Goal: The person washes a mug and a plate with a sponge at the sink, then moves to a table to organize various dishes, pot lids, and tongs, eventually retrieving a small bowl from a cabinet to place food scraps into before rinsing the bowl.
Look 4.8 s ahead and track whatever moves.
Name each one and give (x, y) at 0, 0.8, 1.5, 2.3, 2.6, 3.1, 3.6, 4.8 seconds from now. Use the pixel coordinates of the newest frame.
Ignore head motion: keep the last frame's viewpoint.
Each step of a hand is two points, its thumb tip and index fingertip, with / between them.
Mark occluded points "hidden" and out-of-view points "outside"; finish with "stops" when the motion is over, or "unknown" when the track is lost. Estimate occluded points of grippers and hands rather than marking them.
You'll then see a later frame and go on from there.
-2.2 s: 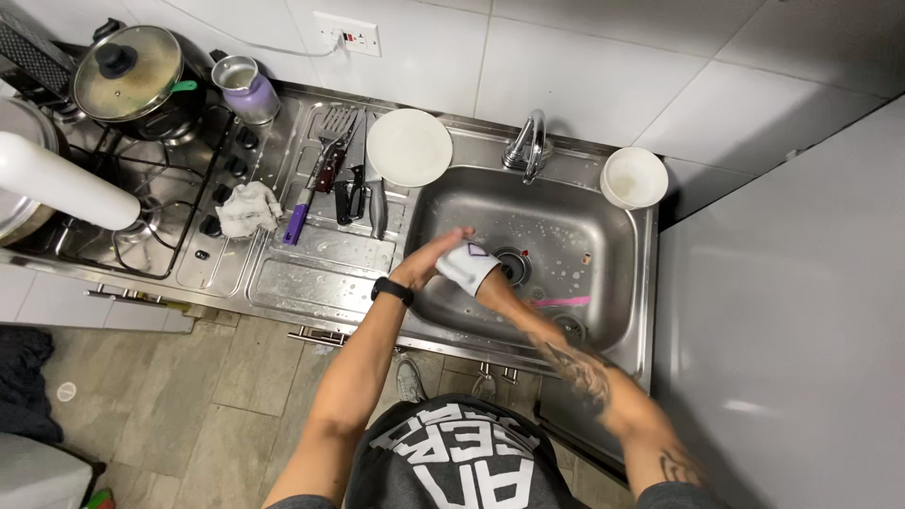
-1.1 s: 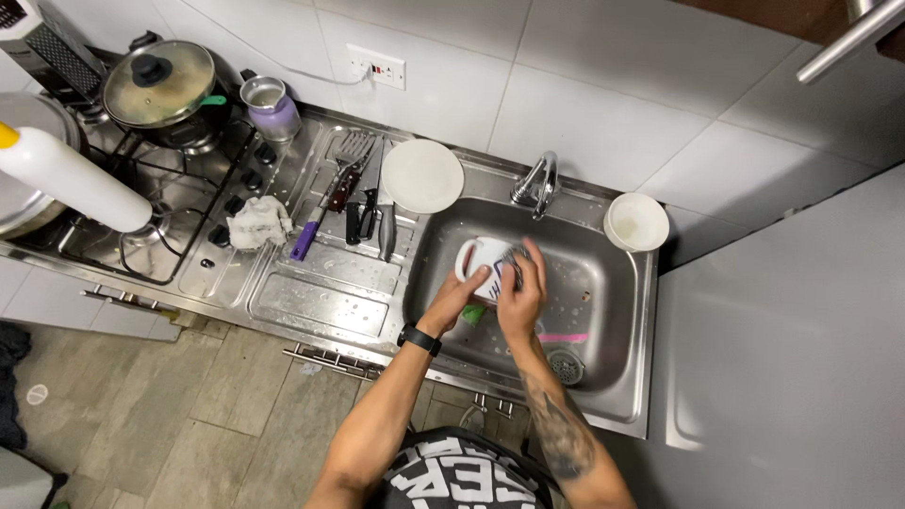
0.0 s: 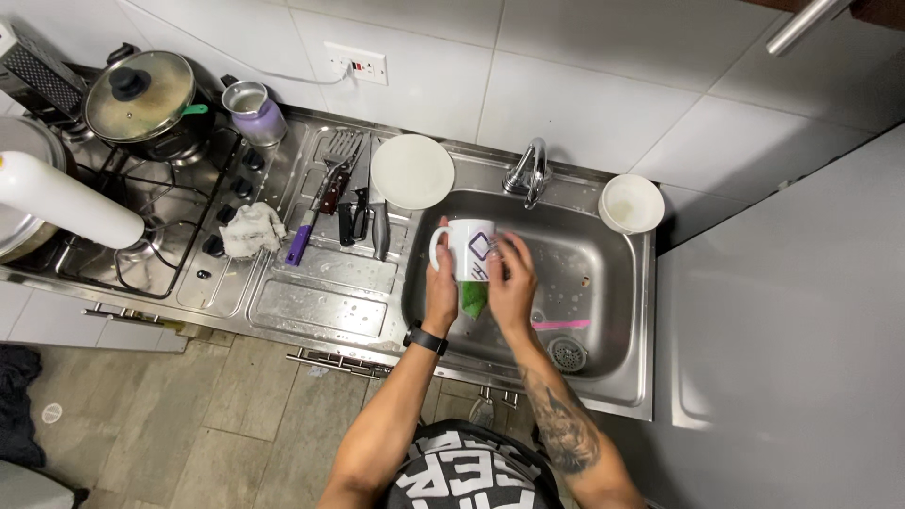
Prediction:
white mug with purple print: (468, 249) (441, 277) (457, 265) (467, 258) (493, 249) (445, 274) (376, 249) (318, 284)
steel wool scourer: (499, 254) (501, 286) hidden hidden hidden hidden hidden hidden
green sponge: (474, 297) (474, 297) (477, 266) (500, 251) (490, 265) (475, 286) (461, 300) (461, 300)
small white plate: (413, 171) (413, 171) (413, 171) (413, 171) (413, 171) (413, 171) (407, 172) (419, 230)
left hand: (447, 242)/(456, 223) (459, 289)/(445, 265) (468, 264)/(448, 245) (477, 293)/(449, 231) (476, 289)/(474, 280) (448, 277)/(411, 268) (391, 273)/(359, 240) (309, 290)/(310, 282)
right hand: (491, 255)/(491, 238) (493, 287)/(511, 277) (479, 248)/(484, 245) (473, 252)/(473, 252) (492, 253)/(489, 254) (467, 262)/(467, 274) (439, 180)/(451, 191) (474, 222)/(485, 216)

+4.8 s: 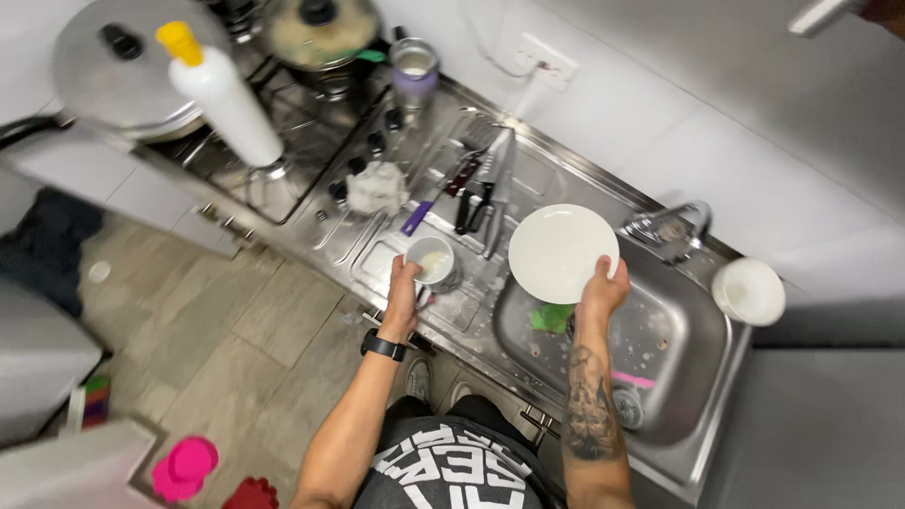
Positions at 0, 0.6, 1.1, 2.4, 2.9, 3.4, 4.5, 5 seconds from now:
white mug with purple print: (430, 263) (258, 495) outside outside outside outside outside outside
small white plate: (563, 253) (293, 419) outside outside outside outside outside outside
left hand: (423, 267)/(420, 257) outside outside outside outside outside outside outside
right hand: (596, 254)/(607, 251) (317, 357)/(318, 342) outside outside outside outside outside outside

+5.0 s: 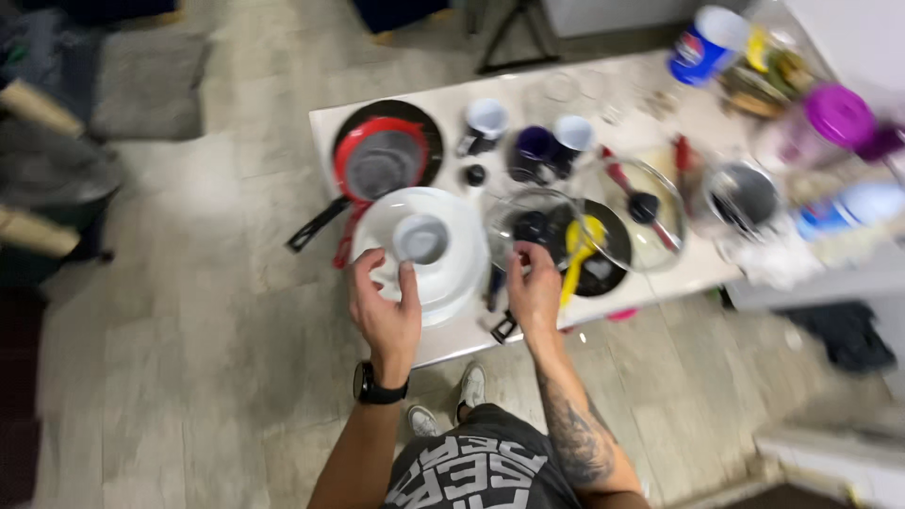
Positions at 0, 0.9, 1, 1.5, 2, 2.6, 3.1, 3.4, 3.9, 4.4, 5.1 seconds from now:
large glass pot lid: (635, 211) (640, 211) (627, 210) (650, 192) (507, 103) (385, 131) (392, 146) stops
small steel pot: (737, 199) (737, 199) (737, 199) (737, 199) (737, 199) (737, 199) (737, 199) (737, 199) (737, 199) (737, 199) (703, 201)
left hand: (405, 266)/(380, 252) (670, 227)/(659, 192) (657, 213)/(645, 187) (686, 193)/(672, 178) (538, 93)/(512, 77) (399, 115)/(377, 108) (407, 137)/(387, 125) (401, 132)/(381, 125) (492, 141)/(473, 118) (686, 232)/(662, 213) (735, 239)/(714, 228)
right hand: (513, 255)/(516, 247) (683, 264)/(676, 261) (667, 257)/(660, 255) (692, 239)/(669, 244) (572, 129)/(565, 134) (447, 144)/(453, 138) (443, 145)/(457, 140) (450, 139)/(459, 134) (539, 148)/(544, 141) (761, 217)/(760, 215) (740, 216)/(736, 209)

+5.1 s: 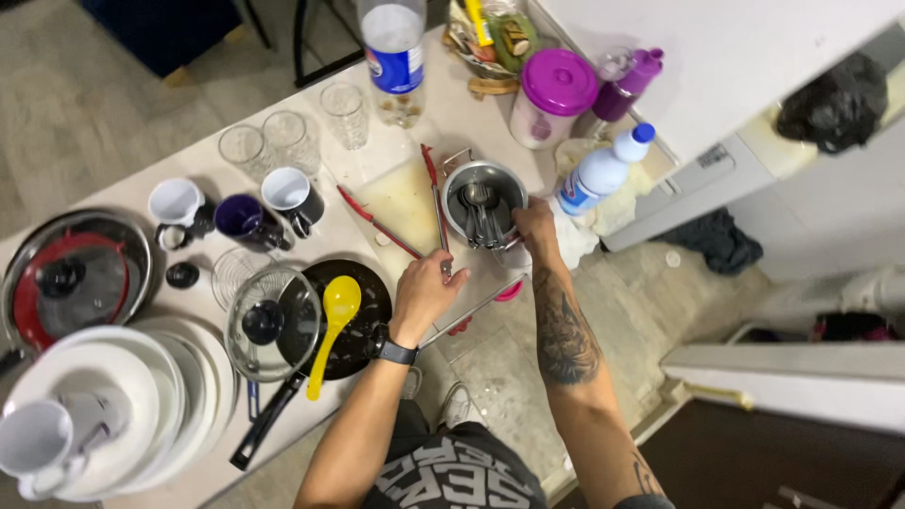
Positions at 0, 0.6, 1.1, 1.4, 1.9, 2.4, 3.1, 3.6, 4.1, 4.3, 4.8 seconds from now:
small steel pot: (484, 204) (618, 412) outside outside outside outside outside outside stops
bunch of metal spoons: (482, 213) (625, 407) outside outside outside outside outside outside stops
left hand: (467, 273)/(453, 261) (634, 457)/(634, 458) outside outside outside outside outside outside outside outside outside
right hand: (512, 214)/(513, 205) (633, 454)/(634, 439) outside outside outside outside outside outside outside outside outside

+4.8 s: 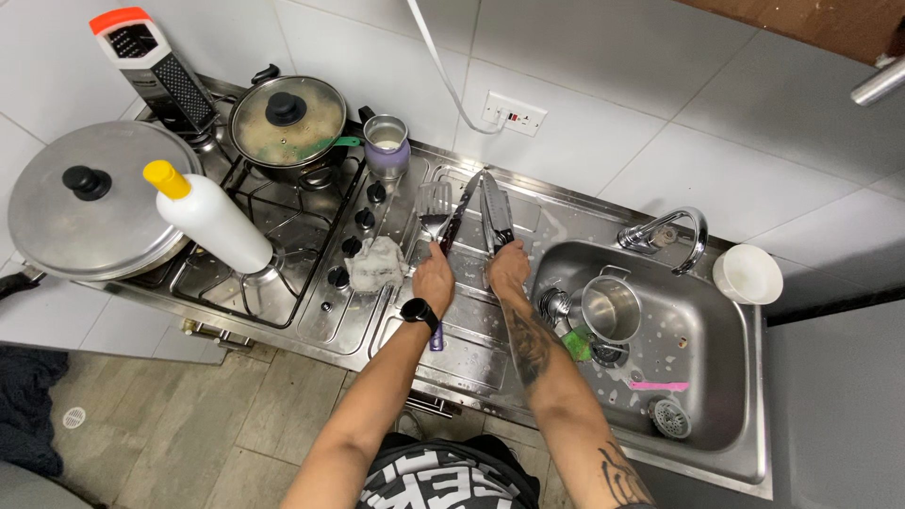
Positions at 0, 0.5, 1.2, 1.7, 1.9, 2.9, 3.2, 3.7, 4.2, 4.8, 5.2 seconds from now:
purple-handled spatula and brown-handled knife: (443, 243) (409, 293) outside outside outside outside outside outside outside outside outside
bunch of kitchen knives: (498, 226) (456, 276) outside outside outside outside outside outside outside stops
left hand: (442, 262)/(434, 250) (420, 321)/(412, 316) outside outside outside outside outside outside outside outside outside
right hand: (508, 252)/(516, 249) (455, 317)/(472, 303) outside outside outside outside outside outside outside outside outside

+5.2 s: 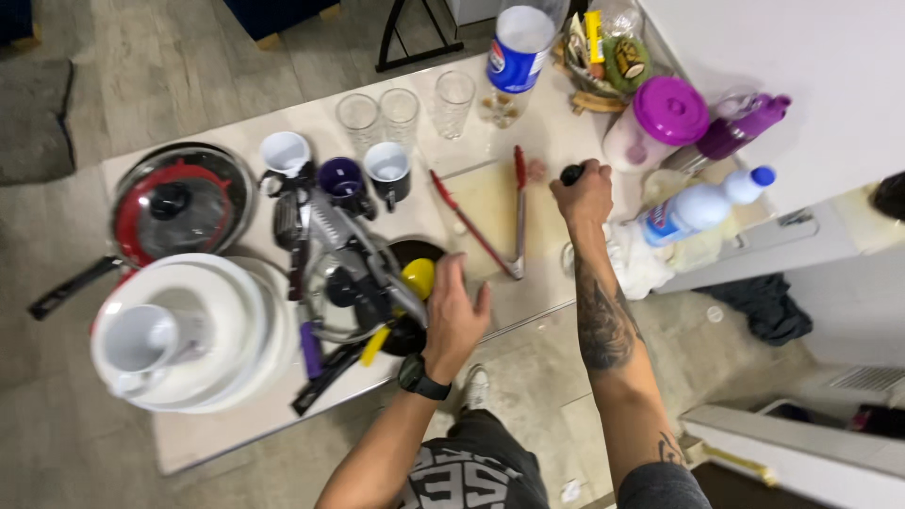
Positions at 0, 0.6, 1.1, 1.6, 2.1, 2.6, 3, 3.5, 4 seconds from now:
small shaker with black cap: (571, 175) (586, 170) (598, 166) stops
food scraps: (536, 170) (536, 170) (522, 167) (524, 171) (527, 168) (525, 162) (550, 191) (559, 155) (564, 175)
left hand: (485, 286)/(463, 253) (528, 260)/(508, 243) (507, 258)/(497, 256) (504, 261)/(495, 259) (532, 251)/(520, 239) (559, 272)/(545, 251) (561, 263)/(544, 242) (534, 153)/(538, 154) (562, 153)/(570, 130)
right hand: (553, 189)/(581, 170) (567, 168)/(585, 143) (517, 179)/(513, 174) (520, 185)/(519, 179) (521, 174)/(519, 165) (520, 179)/(514, 175) (548, 194)/(546, 186) (559, 157)/(558, 146) (554, 156)/(550, 160)

